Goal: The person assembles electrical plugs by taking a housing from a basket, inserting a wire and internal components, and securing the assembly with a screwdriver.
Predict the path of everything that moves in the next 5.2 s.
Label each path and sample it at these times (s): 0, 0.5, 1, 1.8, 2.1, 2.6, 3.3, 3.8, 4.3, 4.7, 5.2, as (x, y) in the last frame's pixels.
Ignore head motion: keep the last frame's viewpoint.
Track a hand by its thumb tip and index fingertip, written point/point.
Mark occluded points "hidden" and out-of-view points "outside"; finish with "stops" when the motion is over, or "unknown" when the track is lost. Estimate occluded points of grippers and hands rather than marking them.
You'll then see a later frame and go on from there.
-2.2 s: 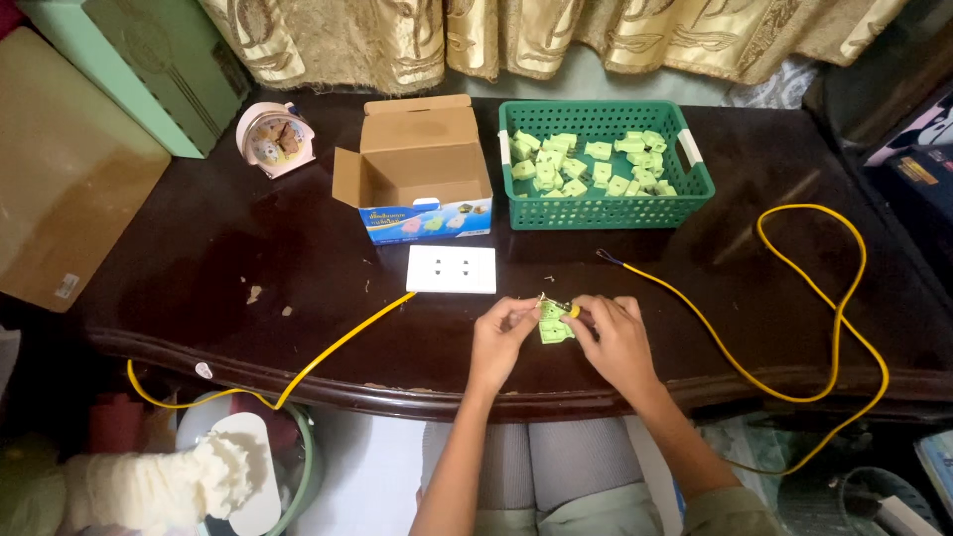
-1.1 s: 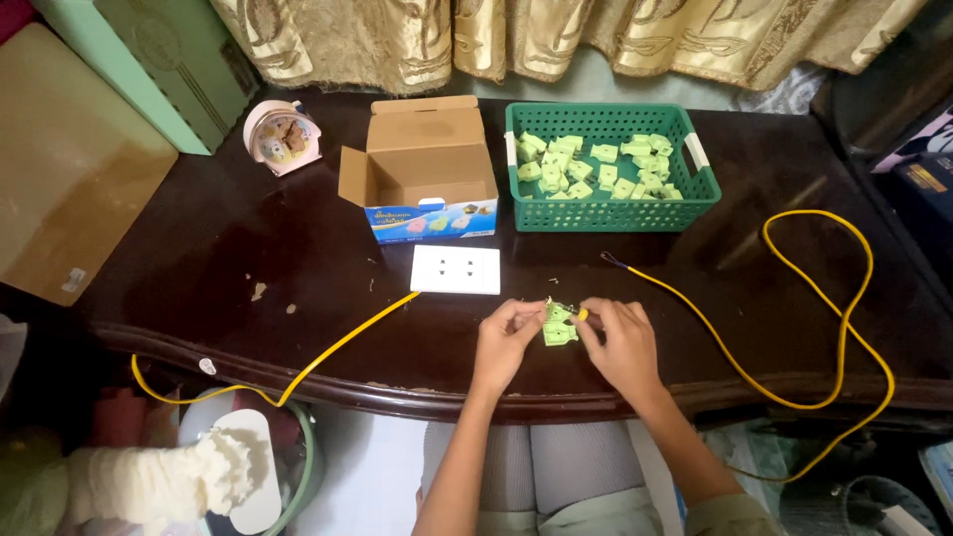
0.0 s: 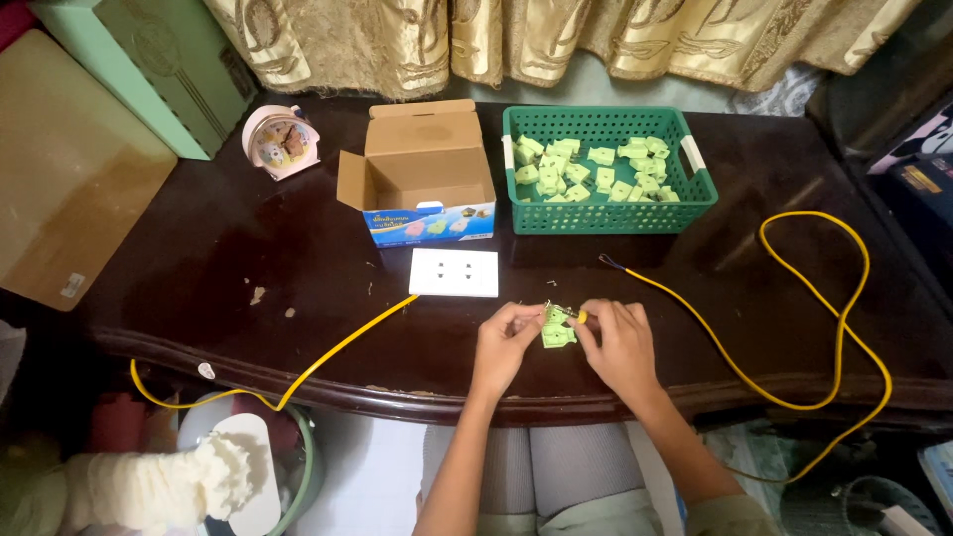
red and yellow screwdriver: (582, 317) (583, 312) (582, 317) (583, 314) (582, 318) (583, 315) (583, 316) (583, 313) (644, 272) (674, 272) (684, 274)
metal plug prong: (546, 308) (546, 309) (546, 308) (545, 308) (546, 309) (546, 309) (545, 308) (545, 307) (535, 299) (529, 296) (542, 305)
left hand: (547, 322)/(548, 309) (545, 321)/(546, 310) (545, 322)/(547, 310) (545, 322)/(546, 310) (546, 322)/(548, 309) (546, 322)/(547, 310) (546, 321)/(547, 309) (546, 321)/(548, 309) (534, 312)/(533, 301) (523, 307)/(527, 303) (538, 313)/(532, 283)
right hand: (572, 323)/(583, 312) (573, 319)/(581, 307) (571, 322)/(580, 311) (573, 320)/(581, 309) (571, 322)/(581, 312) (571, 322)/(583, 310) (573, 321)/(581, 312) (577, 319)/(582, 308) (637, 278)/(651, 273) (648, 275)/(661, 268) (594, 311)/(595, 305)

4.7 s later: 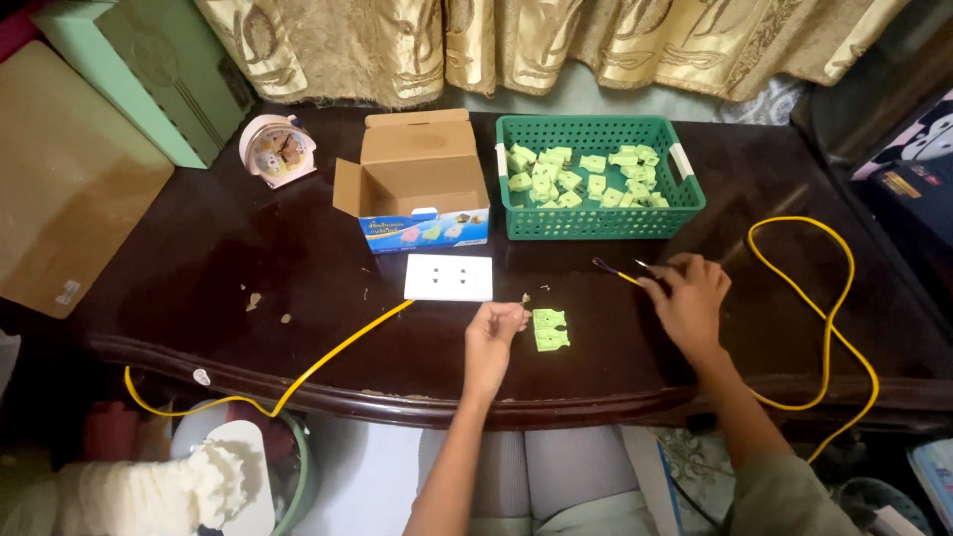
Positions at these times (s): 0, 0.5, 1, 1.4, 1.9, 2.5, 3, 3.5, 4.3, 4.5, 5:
yellow electrical cable: (828, 320) (819, 311) (816, 304) stops
metal plug prong: (524, 301) (537, 309) (531, 310) (523, 312) (525, 325) stops
metal plug prong: hidden hidden hidden hidden (508, 310) (515, 309) (526, 309) (529, 308) stops
left hand: (519, 312)/(522, 308) (533, 318)/(527, 289) (522, 315)/(517, 289) (516, 316)/(515, 308) (506, 318)/(502, 318) (509, 315)/(504, 318) (523, 314)/(527, 296) (524, 314)/(529, 303) stops
right hand: (640, 280)/(653, 274) (588, 316)/(589, 310) (586, 318)/(591, 314) (590, 320)/(594, 315) (588, 323)/(590, 315) stops

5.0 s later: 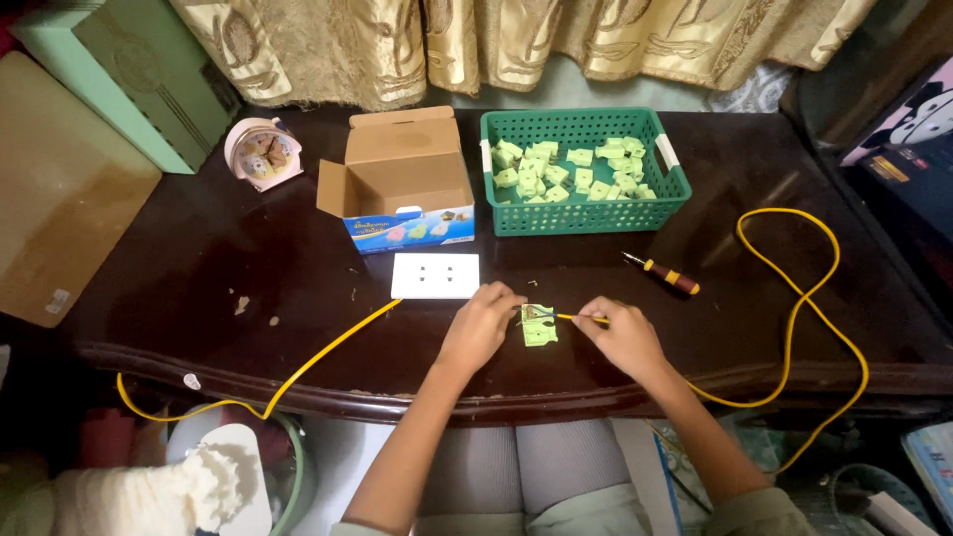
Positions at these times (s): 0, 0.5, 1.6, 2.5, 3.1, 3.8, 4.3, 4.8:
light green plug cover half: (539, 335) (539, 335) (539, 335) (540, 340) (536, 349) (534, 316) stops
left hand: (514, 309)/(521, 309) (516, 316)/(517, 321) (505, 318)/(509, 324) (544, 361)/(535, 338) (538, 363)/(539, 345) (536, 329)/(536, 312) (528, 330)/(535, 323) (526, 329)/(536, 317)

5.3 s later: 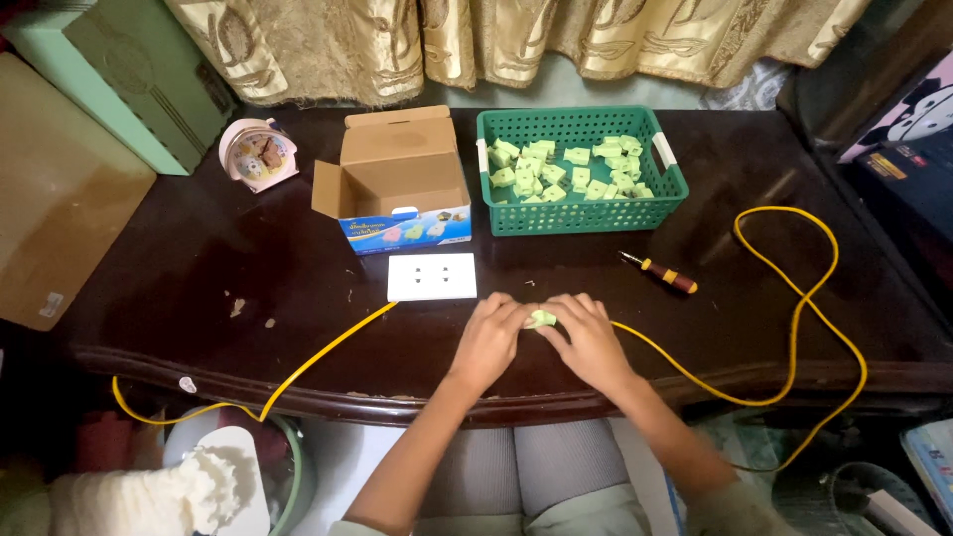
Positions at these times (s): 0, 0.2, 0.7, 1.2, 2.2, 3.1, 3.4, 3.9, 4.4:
light green plug housing half: (541, 320) (544, 311) (556, 296) (556, 295) (527, 288) (506, 282) stops
light green plug cover half: (541, 317) (544, 308) (556, 294) (556, 294) (527, 287) (504, 280) stops
metal plug prong: hidden hidden (540, 283) (540, 283) (514, 275) hidden hidden hidden (495, 268)
metal plug prong: hidden hidden (545, 277) (546, 277) (521, 270) hidden hidden hidden (503, 264)
left hand: (522, 318)/(535, 313) (537, 318)/(525, 281) (547, 309)/(535, 289) (521, 296)/(518, 302) (528, 294)/(512, 278) (508, 289)/(504, 282) (504, 294)/(501, 285) (513, 296)/(512, 288) (509, 291)/(512, 284)
right hand: (541, 332)/(537, 311) (540, 321)/(547, 309) (552, 305)/(565, 302) (551, 305)/(564, 301) (536, 297)/(530, 294) (539, 283)/(537, 271) (534, 283)/(538, 279) (526, 292)/(531, 291) (528, 307)/(512, 293)

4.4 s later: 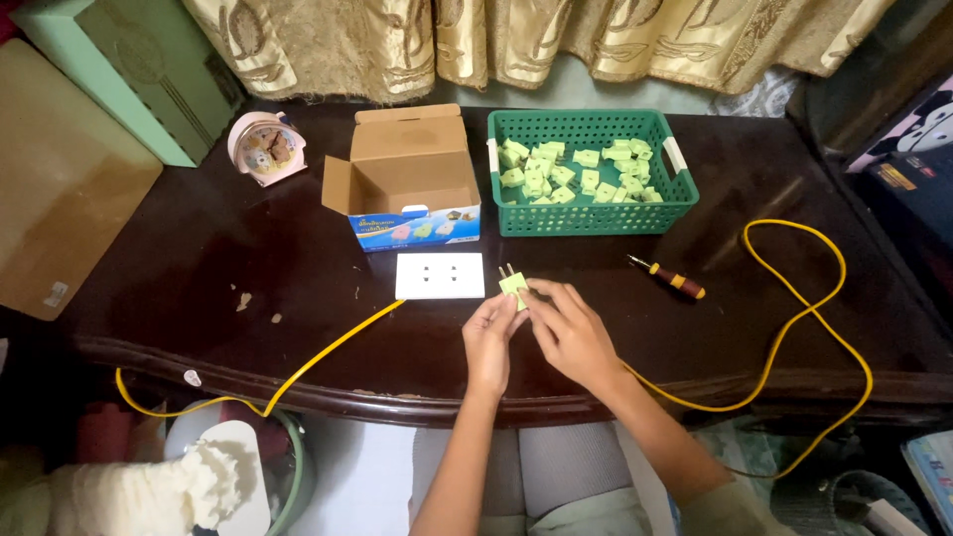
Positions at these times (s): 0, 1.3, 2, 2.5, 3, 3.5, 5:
red and yellow screwdriver: (669, 277) (563, 313) stops
left hand: (514, 294)/(518, 287) (514, 301)/(516, 290) (522, 303)/(521, 293) (522, 303)/(522, 292) (523, 300)/(522, 292) (523, 301)/(519, 297) (535, 304)/(527, 289)
right hand: (534, 311)/(519, 297) (550, 321)/(558, 316) (541, 314)/(553, 285) (551, 321)/(565, 308) (551, 322)/(562, 310) (558, 318)/(568, 308) (555, 297)/(567, 314)

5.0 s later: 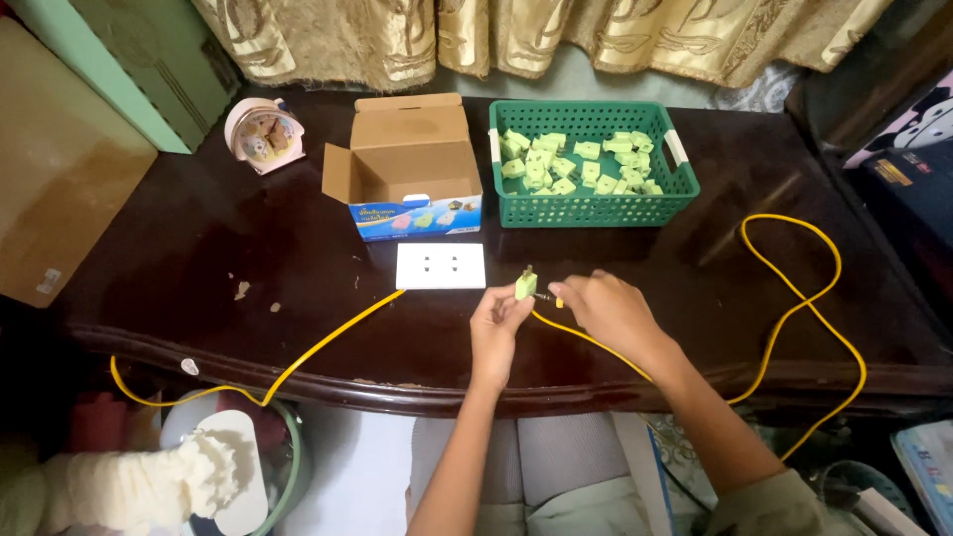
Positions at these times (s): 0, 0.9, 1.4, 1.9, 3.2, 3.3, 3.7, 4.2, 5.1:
red and yellow screwdriver: (566, 304) (566, 305) (569, 306) (569, 298) (567, 313) (568, 309) (578, 335) (570, 316) (566, 319)
right hand: (553, 291)/(565, 307) (535, 320)/(556, 286) (557, 292)/(569, 312) (552, 308)/(567, 302) (547, 324)/(567, 313) (549, 318)/(568, 310) (545, 297)/(543, 319) (554, 307)/(564, 322) (550, 305)/(558, 326)

